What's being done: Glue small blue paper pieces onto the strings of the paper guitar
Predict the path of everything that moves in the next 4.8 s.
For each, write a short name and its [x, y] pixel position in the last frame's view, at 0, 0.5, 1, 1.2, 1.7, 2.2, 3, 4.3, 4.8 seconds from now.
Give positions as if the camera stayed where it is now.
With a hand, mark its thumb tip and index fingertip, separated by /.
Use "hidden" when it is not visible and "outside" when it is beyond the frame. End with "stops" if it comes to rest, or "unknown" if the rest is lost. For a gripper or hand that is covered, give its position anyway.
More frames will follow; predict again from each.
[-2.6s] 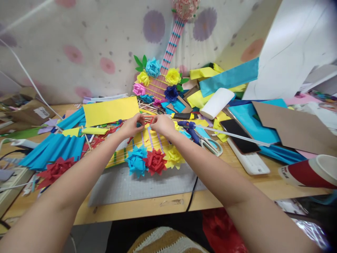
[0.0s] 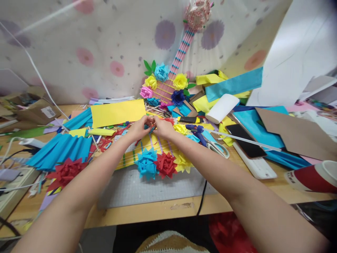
dark blue hot glue gun: [197, 131] [197, 131] [197, 131] [197, 131] [197, 131] [197, 131] [197, 131] [199, 131] [214, 114]
small light blue paper piece: [151, 131] [152, 131] [153, 130] [154, 130] hidden hidden [166, 131] [147, 138] [151, 139]
left hand: [151, 129]/[152, 122] [151, 129]/[151, 123] [151, 129]/[152, 122] [151, 129]/[155, 121] [150, 130]/[157, 120] [151, 131]/[158, 121] [156, 127]/[152, 129] [148, 137]/[146, 135] [153, 139]/[150, 138]
right hand: [154, 129]/[152, 122] [156, 126]/[158, 122] [156, 129]/[157, 123] [158, 128]/[158, 123] [156, 128]/[158, 123] [159, 127]/[160, 122] [169, 130]/[174, 127] [194, 136]/[194, 135] [208, 119]/[207, 122]

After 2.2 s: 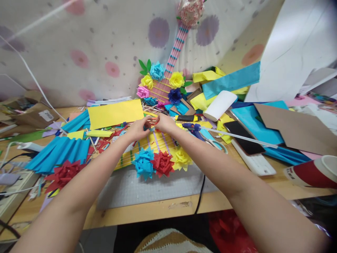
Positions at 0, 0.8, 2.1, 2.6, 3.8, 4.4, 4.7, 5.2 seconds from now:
dark blue hot glue gun: [194, 129] [194, 129] [197, 130] [210, 113] [172, 128] [171, 128] [171, 128] [185, 119]
small light blue paper piece: hidden [162, 131] [142, 138] [148, 139] stops
left hand: [148, 131]/[154, 121] [151, 127]/[147, 130] [143, 137]/[141, 136] [149, 140]/[146, 139] stops
right hand: [156, 127]/[156, 122] [164, 130]/[170, 126] [192, 135]/[192, 134] [203, 117]/[204, 120] [170, 134]/[174, 134] [168, 134]/[173, 134] [168, 133]/[172, 133] [179, 125]/[182, 127]

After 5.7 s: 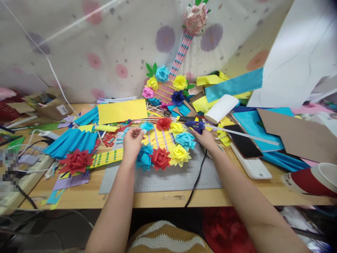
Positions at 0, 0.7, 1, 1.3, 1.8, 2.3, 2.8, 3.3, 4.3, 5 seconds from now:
left hand: [145, 131]/[142, 130] [142, 132]/[136, 134] [142, 129]/[135, 132] [144, 128]/[137, 131] [143, 128]/[136, 130] [149, 133]/[140, 130] [145, 131]/[136, 131] [136, 131]/[131, 130] [131, 131]/[125, 130] [132, 131]/[127, 129]
right hand: [192, 131]/[196, 131] [199, 142]/[205, 142] [177, 135]/[181, 137] [150, 130]/[153, 128] [145, 130]/[147, 130] [150, 133]/[151, 132] [145, 131]/[148, 130] [159, 119]/[159, 118] [153, 123]/[151, 125] [148, 119]/[148, 121]

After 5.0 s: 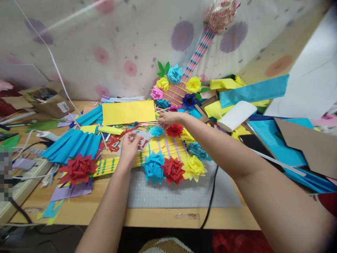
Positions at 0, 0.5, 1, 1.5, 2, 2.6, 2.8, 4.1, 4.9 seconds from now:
yellow paper guitar with flowers: [164, 148] [164, 148] [164, 148] [164, 148] [164, 148] [164, 148] [164, 148] [160, 145] [147, 149]
light blue paper strip: [223, 145] [223, 145] [223, 145] [223, 145] [223, 145] [223, 145] [223, 145] hidden [241, 144]
left hand: [143, 136]/[136, 134] [144, 134]/[138, 131] [147, 133]/[140, 130] [146, 132]/[138, 130] [143, 135]/[136, 132] [139, 136]/[138, 133] [135, 140]/[134, 135] [136, 161]/[139, 140] [118, 164]/[123, 144]
right hand: [158, 123]/[158, 125] [159, 122]/[159, 125] [160, 121]/[157, 120] [162, 125]/[158, 119] [164, 124]/[159, 118] [180, 134]/[182, 135] [190, 140]/[191, 141] unknown

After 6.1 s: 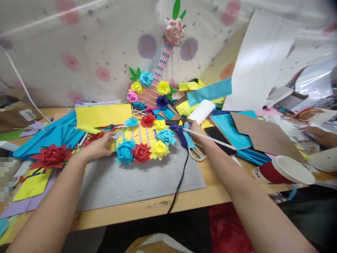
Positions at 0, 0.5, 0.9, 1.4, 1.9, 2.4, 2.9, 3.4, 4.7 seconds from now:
yellow paper guitar with flowers: [136, 137] [137, 137] [129, 143] stops
light blue paper strip: [189, 138] [192, 131] [189, 135] [188, 136] [201, 146] [150, 154] [139, 154] [139, 149] [134, 152]
left hand: [112, 152]/[115, 135] [113, 146]/[113, 131] [127, 137]/[127, 130] [117, 138]/[119, 132] [127, 138]/[126, 134] [135, 147]/[147, 146] [135, 149]/[141, 146] [142, 148]/[142, 143] [138, 155]/[140, 149]
right hand: [186, 130]/[190, 123] [197, 125]/[199, 119] [191, 130]/[193, 126] [186, 128]/[189, 123] [199, 145]/[198, 138] [146, 149]/[148, 140] [137, 140]/[139, 133] [140, 137]/[142, 130] [130, 147]/[134, 134]

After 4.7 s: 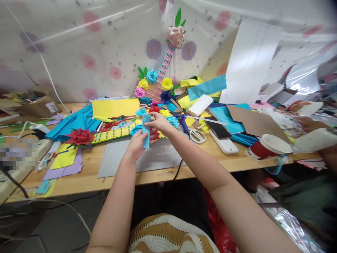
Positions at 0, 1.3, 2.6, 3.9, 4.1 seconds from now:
light blue paper strip: [146, 131] [139, 126] [145, 125] [132, 132] [130, 130]
white-handled scissors: [196, 134] [196, 134] [196, 134] [213, 138] [213, 142]
left hand: [150, 131]/[151, 127] [141, 125]/[142, 123] [150, 128]/[153, 129] [136, 134]/[141, 134] [135, 136]/[140, 135]
right hand: [144, 125]/[146, 117] [139, 124]/[141, 113] [145, 123]/[149, 116] [211, 138]/[212, 141] [213, 145]/[209, 144]

